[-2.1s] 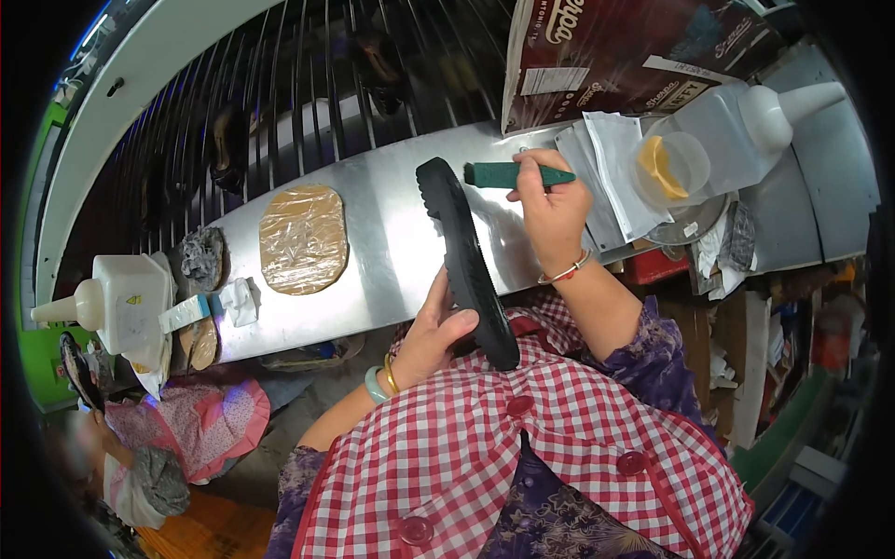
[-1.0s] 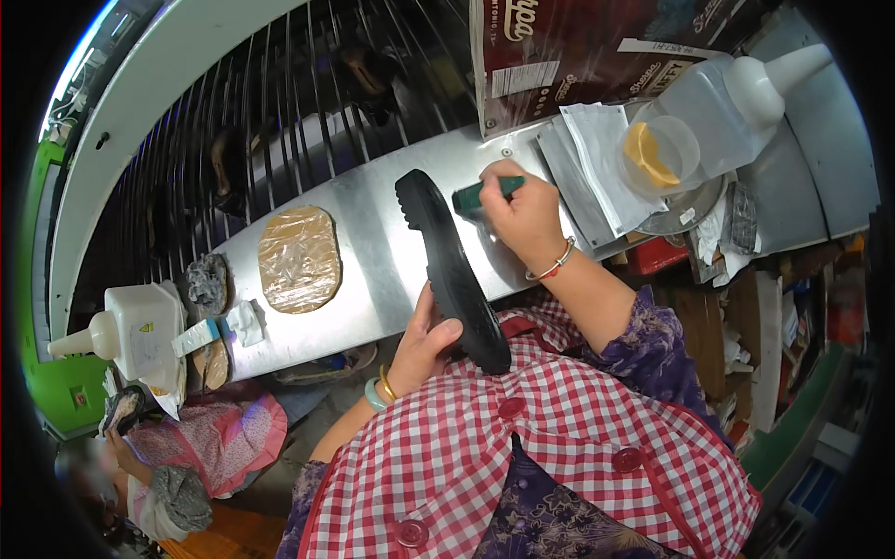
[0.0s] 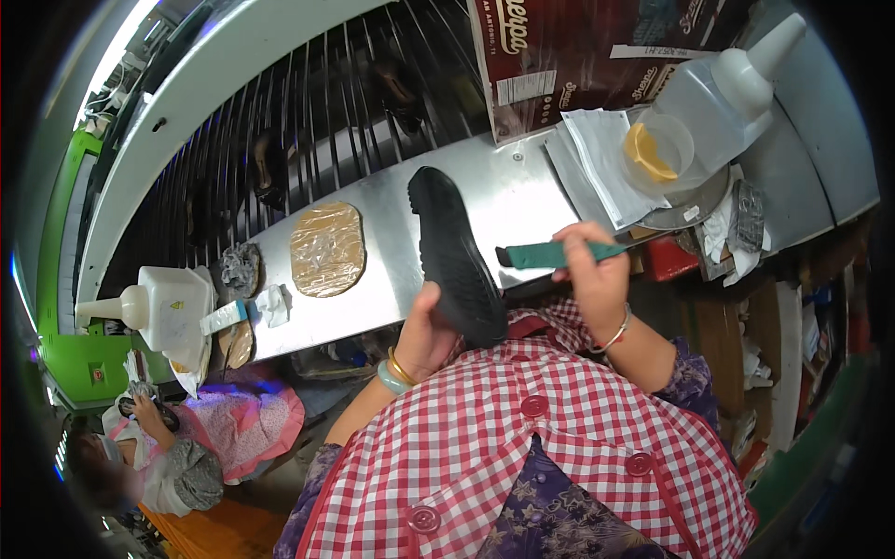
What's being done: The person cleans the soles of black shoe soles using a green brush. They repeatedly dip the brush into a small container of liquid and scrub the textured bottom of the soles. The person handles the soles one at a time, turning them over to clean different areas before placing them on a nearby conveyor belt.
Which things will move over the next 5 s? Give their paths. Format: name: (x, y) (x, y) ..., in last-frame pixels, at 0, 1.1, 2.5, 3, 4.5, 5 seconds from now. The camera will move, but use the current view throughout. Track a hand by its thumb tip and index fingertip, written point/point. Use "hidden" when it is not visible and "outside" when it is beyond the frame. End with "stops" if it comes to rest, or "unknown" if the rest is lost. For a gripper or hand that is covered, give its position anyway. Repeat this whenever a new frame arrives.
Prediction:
green brush: (557, 254) (633, 195) (531, 208) (581, 192) (579, 183) (569, 179)
black shoe sole: (454, 257) (391, 48) outside stops
black shoe sole: hidden hidden (202, 46) (249, 158) (450, 265) (449, 257)
left hand: (435, 281)/(467, 259) (208, 185)/(378, 41) (174, 56)/(161, 75) (290, 311)/(218, 273) (472, 227)/(505, 230) (461, 222)/(501, 224)
right hand: (567, 240)/(557, 244) (653, 246)/(659, 201) (534, 241)/(540, 207) (584, 229)/(596, 198) (610, 207)/(599, 169) (599, 199)/(590, 166)

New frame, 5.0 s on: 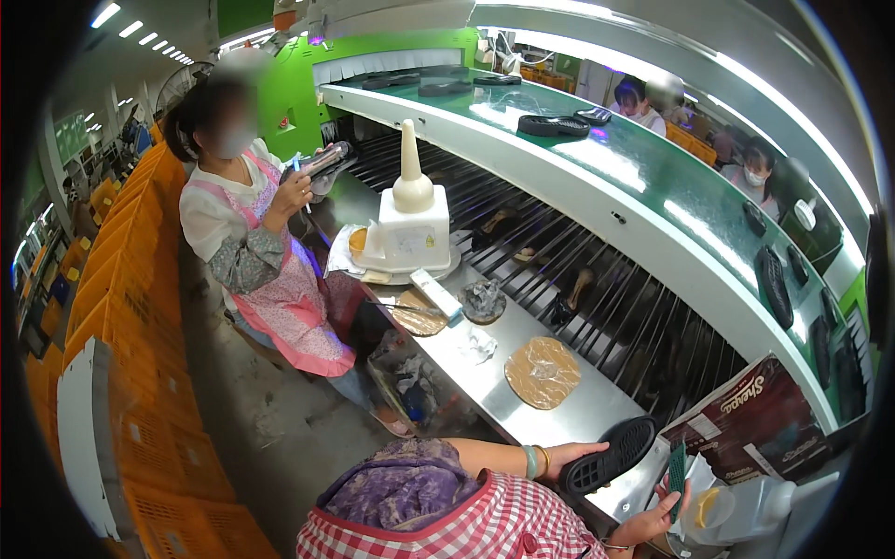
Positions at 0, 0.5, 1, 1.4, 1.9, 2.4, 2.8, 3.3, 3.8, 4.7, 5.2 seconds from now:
green brush: (677, 478) (672, 463) (675, 464) (682, 485) (712, 527) (724, 518) (740, 513) (720, 522) (708, 526) (654, 476) (636, 482)
black shoe sole: (608, 456) (609, 458) (610, 462) (608, 463) (628, 455) (634, 474) (632, 474) (631, 460) (623, 456) (639, 442) (644, 443)
left hand: (608, 445)/(619, 467) (609, 453)/(616, 475) (608, 446)/(616, 468) (601, 439)/(613, 464) (613, 435)/(622, 460) (624, 453)/(631, 478) (623, 457)/(629, 472) (623, 441)/(636, 456) (614, 427)/(627, 456) (612, 408)/(636, 437) (619, 405)/(646, 437)
right hand: (680, 496)/(688, 481) (678, 481)/(684, 464) (682, 483)/(688, 466) (686, 504)/(693, 486) (716, 541)/(719, 535) (729, 517)/(731, 517) (749, 510)/(748, 511) (731, 522)/(727, 523) (722, 538)/(715, 533) (666, 480)/(663, 473) (649, 484)/(643, 477)

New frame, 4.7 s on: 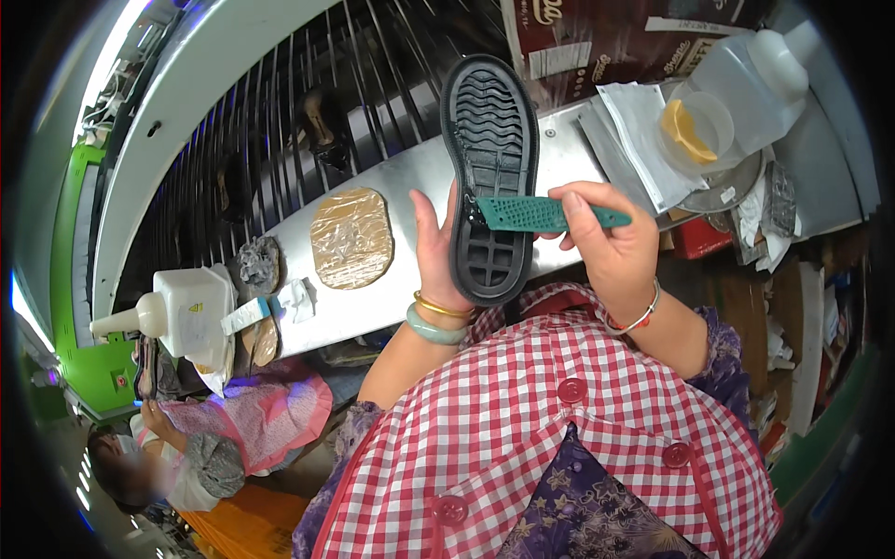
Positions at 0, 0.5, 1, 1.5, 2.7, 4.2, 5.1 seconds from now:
green brush: (545, 214) (527, 257) (495, 257) (481, 256) (713, 143) (495, 228) (437, 288)
black shoe sole: (491, 179) (491, 182) (501, 236) (493, 265) (483, 228) (466, 185) (466, 243)
left hand: (413, 196)/(487, 174) (411, 188)/(495, 163) (428, 187)/(528, 197) (422, 177)/(516, 218) (418, 254)/(476, 248) (402, 238)/(470, 210) (394, 239)/(452, 247)
right hand: (569, 201)/(554, 194) (547, 240)/(530, 237) (492, 231)/(492, 240) (467, 238)/(475, 244) (731, 138)/(722, 133) (520, 219)/(500, 213) (442, 276)/(433, 277)

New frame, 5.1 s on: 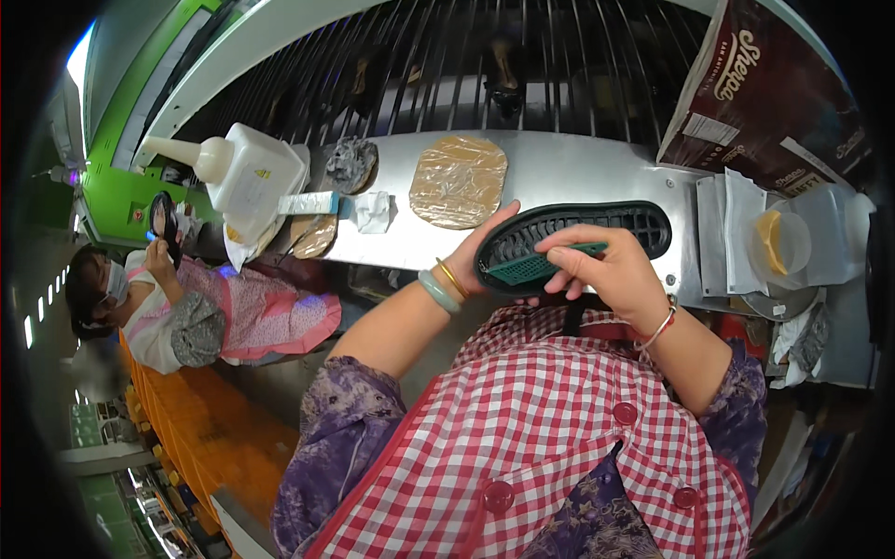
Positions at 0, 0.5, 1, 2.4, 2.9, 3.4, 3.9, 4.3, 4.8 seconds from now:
green brush: (543, 261) (534, 233) (619, 228) (629, 222) (633, 224) (591, 189) (562, 204) (572, 212) (625, 200)
black shoe sole: (571, 238) (518, 232) (538, 228) (497, 143) (479, 206) (534, 256) (524, 258) (510, 257) (507, 248)
left hand: (508, 201)/(557, 235) (499, 179)/(523, 214) (507, 171)/(526, 216) (546, 239)/(503, 155) (562, 262)/(565, 210) (479, 235)/(550, 250) (471, 242)/(542, 252) (450, 246)/(525, 251) (452, 250)/(512, 247)
right hand: (555, 253)/(542, 250) (541, 222)/(531, 224) (629, 214)/(619, 219) (649, 216)/(642, 209) (660, 210)/(647, 212) (620, 190)/(606, 179) (565, 213)/(561, 202) (590, 206)/(585, 199) (629, 200)/(625, 196)

